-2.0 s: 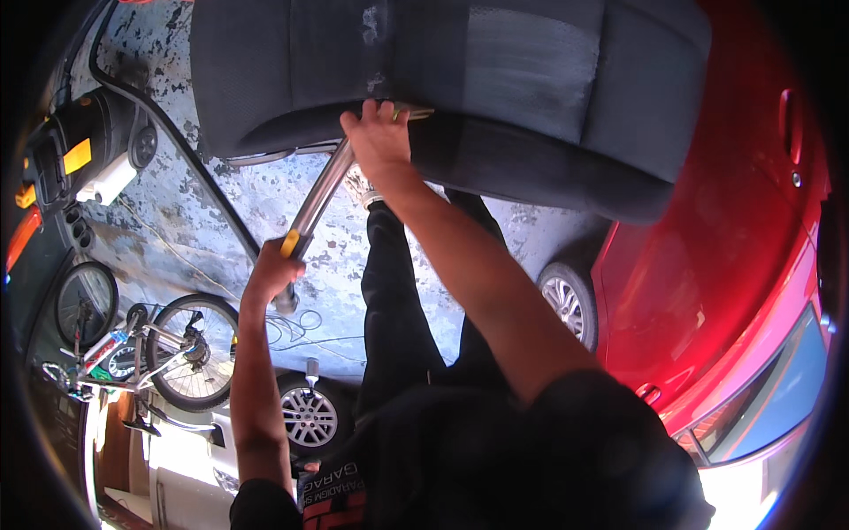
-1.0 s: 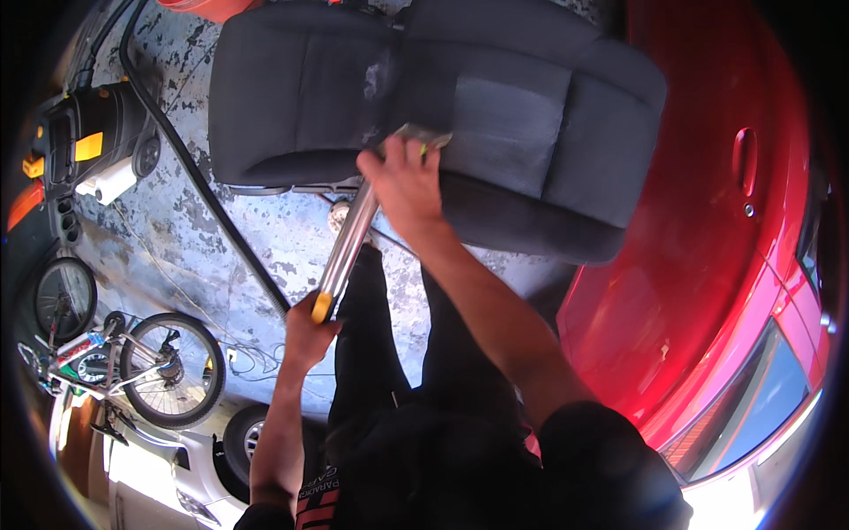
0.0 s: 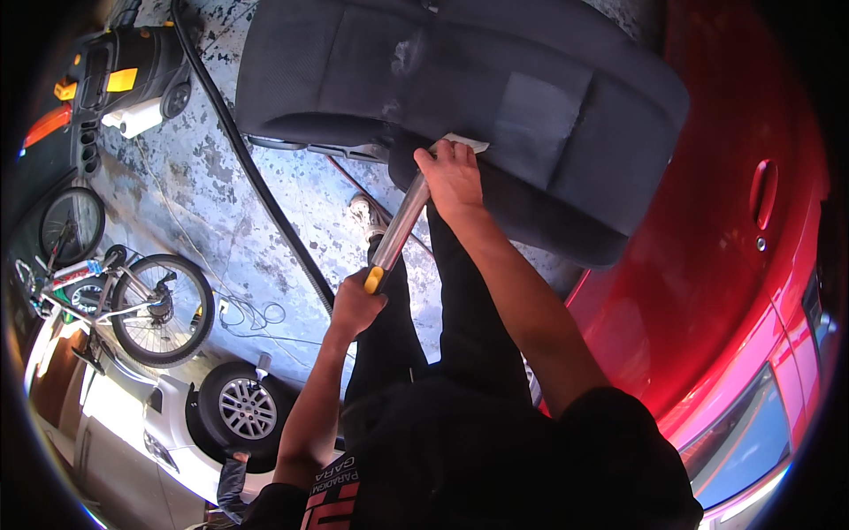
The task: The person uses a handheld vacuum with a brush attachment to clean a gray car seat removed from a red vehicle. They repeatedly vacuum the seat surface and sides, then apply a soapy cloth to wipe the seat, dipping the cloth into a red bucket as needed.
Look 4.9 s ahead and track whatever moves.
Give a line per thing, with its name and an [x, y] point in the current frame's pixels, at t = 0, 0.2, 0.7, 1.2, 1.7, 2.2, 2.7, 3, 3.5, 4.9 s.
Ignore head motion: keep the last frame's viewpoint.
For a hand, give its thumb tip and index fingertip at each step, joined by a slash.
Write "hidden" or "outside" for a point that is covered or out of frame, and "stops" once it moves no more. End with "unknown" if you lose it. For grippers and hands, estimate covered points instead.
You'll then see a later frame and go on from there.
metal vacuum wand with clear nozzle: [403, 220] [394, 236] [365, 311] [469, 123] [441, 196] [414, 244] [380, 314] [449, 235] [501, 161] [431, 317]
left hand: [381, 297]/[375, 279] [364, 318]/[359, 299] [329, 383]/[326, 362] [436, 217]/[427, 191] [407, 276]/[400, 261] [369, 327]/[362, 309] [336, 383]/[331, 360] [406, 322]/[396, 303] [468, 247]/[461, 228] [382, 394]/[375, 375]
right hand: [431, 169]/[425, 158] [423, 189]/[419, 180] [393, 269]/[388, 260] [500, 71]/[493, 57] [476, 148]/[470, 133] [453, 198]/[451, 183] [420, 274]/[418, 263] [486, 174]/[482, 164] [537, 110]/[530, 101] [481, 272]/[480, 263]

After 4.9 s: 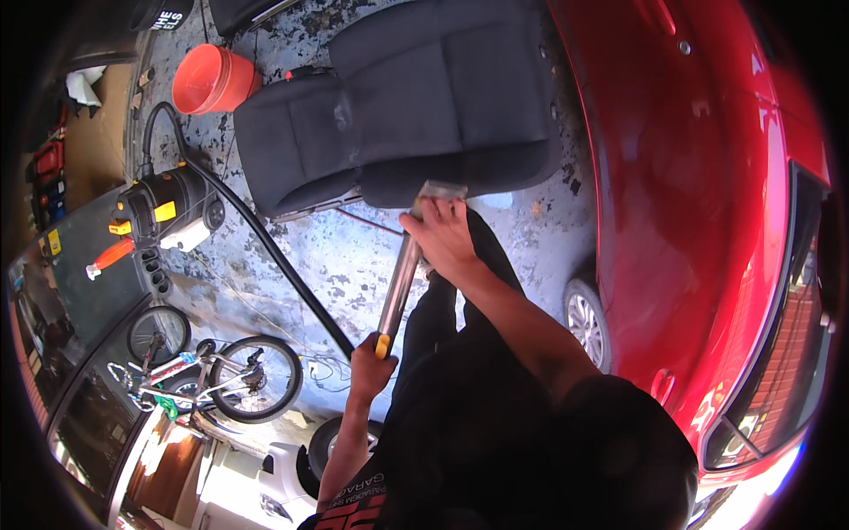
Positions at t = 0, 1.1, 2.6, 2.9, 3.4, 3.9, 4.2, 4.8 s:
metal vacuum wand with clear nozzle: [401, 278] [424, 203] [439, 175] [438, 214] [444, 176] [468, 181] [458, 234] [286, 322]
left hand: [392, 357]/[385, 343] [424, 279]/[426, 263] [434, 256]/[434, 244] [430, 291]/[427, 287] [431, 269]/[430, 250] [452, 257]/[446, 250] [437, 312]/[429, 311] [316, 390]/[297, 373]
right hand: [419, 230]/[413, 223] [438, 154]/[430, 148] [457, 121]/[450, 114] [455, 162]/[450, 154] [470, 110]/[463, 103] [496, 124]/[487, 113] [484, 180]/[479, 172] [457, 257]/[468, 217]

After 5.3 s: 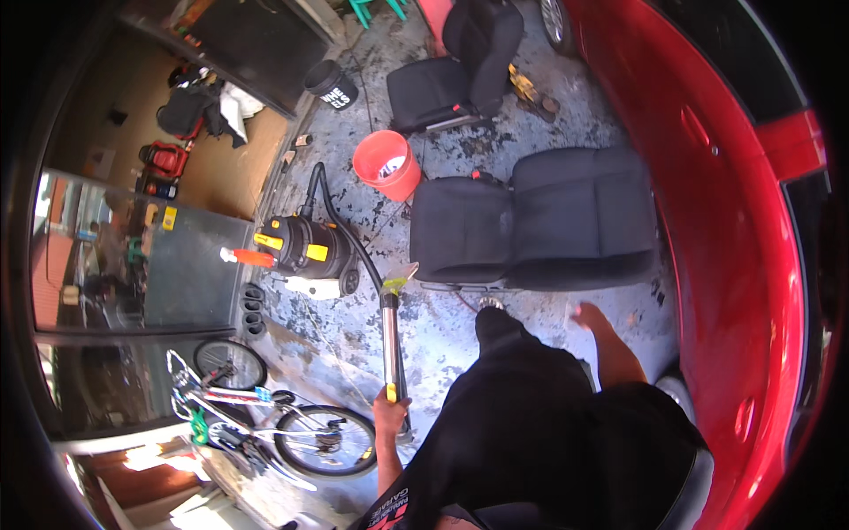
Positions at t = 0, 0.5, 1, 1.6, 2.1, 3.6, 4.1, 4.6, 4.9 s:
metal vacuum wand with clear nozzle: [390, 338] [424, 249] [537, 358] [561, 334] [551, 331] [576, 322] [524, 323] [495, 320] [526, 337]
left hand: [409, 399]/[399, 393] [406, 331]/[396, 296] [471, 388]/[497, 344] [505, 365]/[531, 341] [501, 355]/[526, 335] [533, 336]/[540, 319] [486, 339]/[485, 331] [459, 353]/[455, 348] [487, 355]/[488, 346]
right hand: [570, 319]/[576, 312] [457, 218]/[468, 227] [565, 339]/[595, 340] [581, 318]/[602, 309] [577, 317]/[598, 308] [604, 309]/[624, 308] [549, 310]/[571, 307] [507, 316]/[526, 307] [551, 318]/[572, 314]

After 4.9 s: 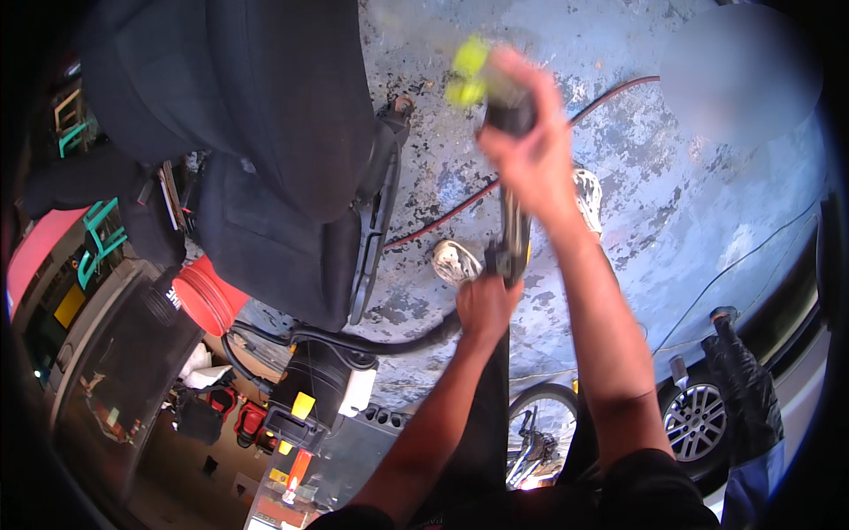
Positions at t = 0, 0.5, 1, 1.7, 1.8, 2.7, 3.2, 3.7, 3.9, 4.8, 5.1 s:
metal vacuum wand with clear nozzle: [512, 205] [458, 231] [540, 73] [465, 274] [465, 277] [378, 364] [252, 356] [200, 355] [202, 351] [257, 373] [262, 357]
dark gray cloth: hidden hidden hidden hidden hidden hidden [221, 282] [221, 282] [221, 282] [261, 252] [256, 257]
left hand: [517, 281]/[500, 269] [481, 305]/[461, 285] [501, 233]/[468, 234] [471, 357]/[458, 357] [470, 357]/[457, 357] [430, 427]/[404, 421] [311, 421]/[304, 426] [226, 390]/[228, 396] [226, 384]/[229, 391] [279, 398]/[284, 403] [275, 370]/[284, 370]
right hand: [480, 129]/[487, 57] [434, 195]/[434, 135] unknown

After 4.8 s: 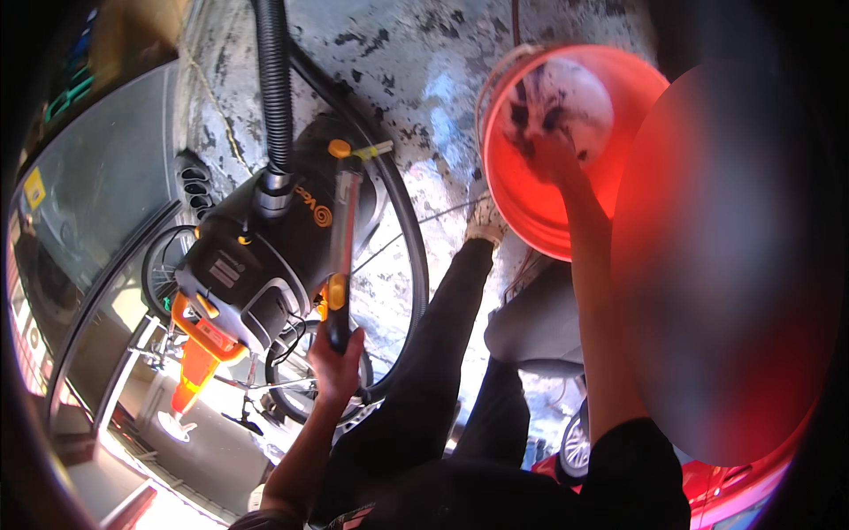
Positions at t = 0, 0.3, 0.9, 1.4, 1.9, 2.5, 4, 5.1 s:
metal vacuum wand with clear nozzle: [345, 232] [394, 228] [506, 219] stops
dark gray cloth: [537, 130] [550, 161] [559, 160] [559, 157] [557, 174] [565, 171] [645, 276] [655, 303]
left hand: [360, 331]/[343, 330] [417, 312]/[395, 292] [267, 301]/[225, 258] [259, 287]/[218, 253] [322, 275]/[290, 228] [580, 143]/[572, 138] [636, 297]/[659, 261] [642, 313]/[662, 315]
right hand: [524, 150]/[529, 139] [551, 174]/[555, 143] [561, 181]/[568, 149] [558, 179]/[570, 148] [559, 168]/[576, 161] [587, 174]/[602, 159] [634, 297]/[646, 307] [629, 288]/[641, 298]

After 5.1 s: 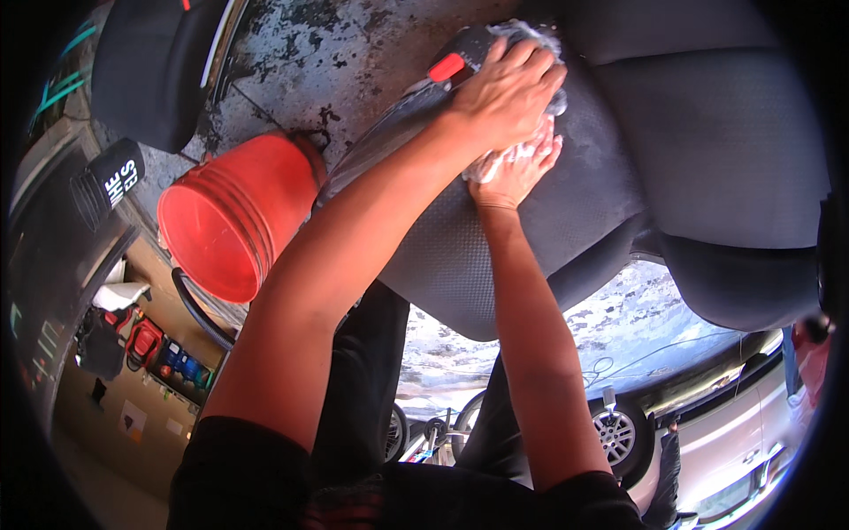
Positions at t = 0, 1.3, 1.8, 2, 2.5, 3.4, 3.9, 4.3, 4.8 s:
dark gray cloth: [524, 79] [427, 160] [523, 106] [436, 174] [488, 153] [499, 230] [512, 249] [450, 171] [561, 298]
left hand: [529, 114]/[549, 69] [446, 202]/[449, 146] [566, 147]/[549, 88] [450, 205]/[442, 144] [521, 160]/[505, 122] [507, 271]/[512, 246] [522, 295]/[531, 270] [470, 218]/[469, 184] [569, 308]/[559, 301]
right hand: [473, 130]/[516, 103] [552, 188]/[576, 157] [552, 183]/[580, 150] [562, 184]/[590, 152] [556, 183]/[583, 151] [553, 180]/[579, 147] [549, 180]/[574, 147] [551, 178]/[577, 145] [559, 177]/[585, 139]

